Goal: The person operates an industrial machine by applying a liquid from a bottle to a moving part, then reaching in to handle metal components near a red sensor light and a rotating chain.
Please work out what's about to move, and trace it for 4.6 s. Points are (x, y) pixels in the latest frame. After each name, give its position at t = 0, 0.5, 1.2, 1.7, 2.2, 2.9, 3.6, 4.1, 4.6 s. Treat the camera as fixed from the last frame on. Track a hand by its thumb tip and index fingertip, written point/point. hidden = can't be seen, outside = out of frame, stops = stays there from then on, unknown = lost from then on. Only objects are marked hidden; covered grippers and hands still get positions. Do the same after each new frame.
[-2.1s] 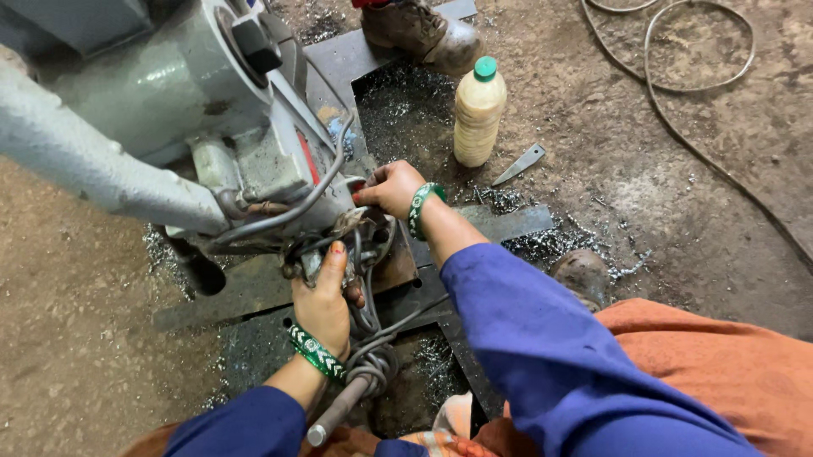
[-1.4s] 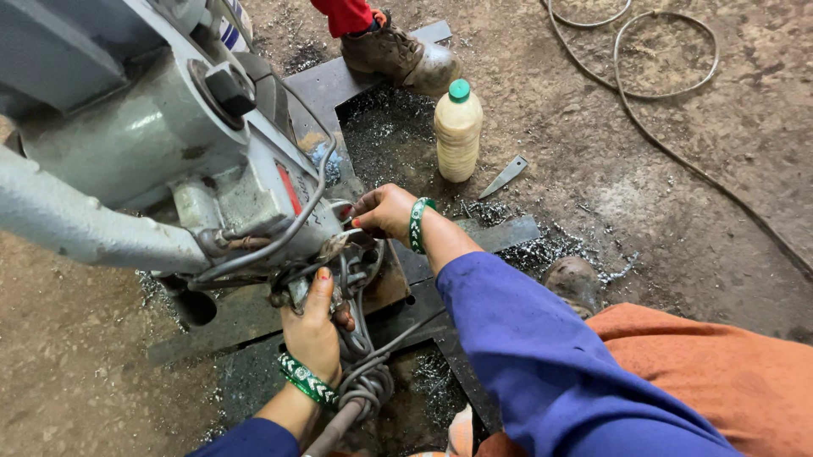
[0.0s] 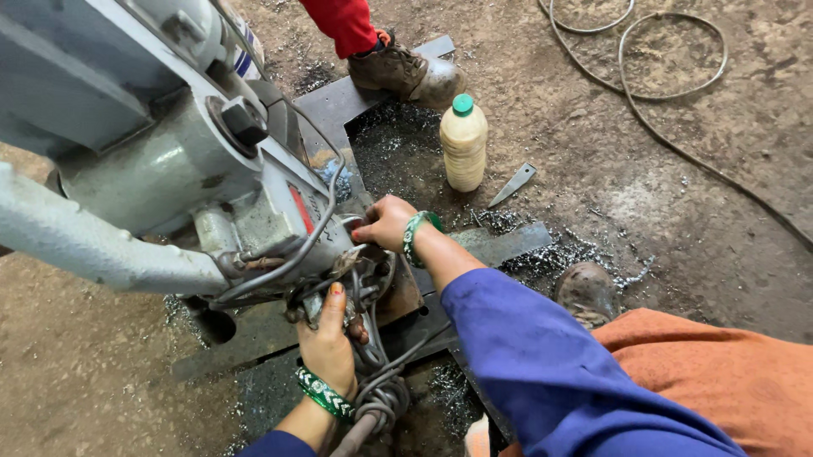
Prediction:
left hand: (335, 288)/(340, 289) (336, 287)/(335, 286) (339, 285)/(357, 293) (340, 285)/(352, 289) (360, 301)/(363, 301) (309, 294)/(326, 285) (330, 296)/(334, 297) (309, 315)/(324, 303) (311, 303)/(328, 294)

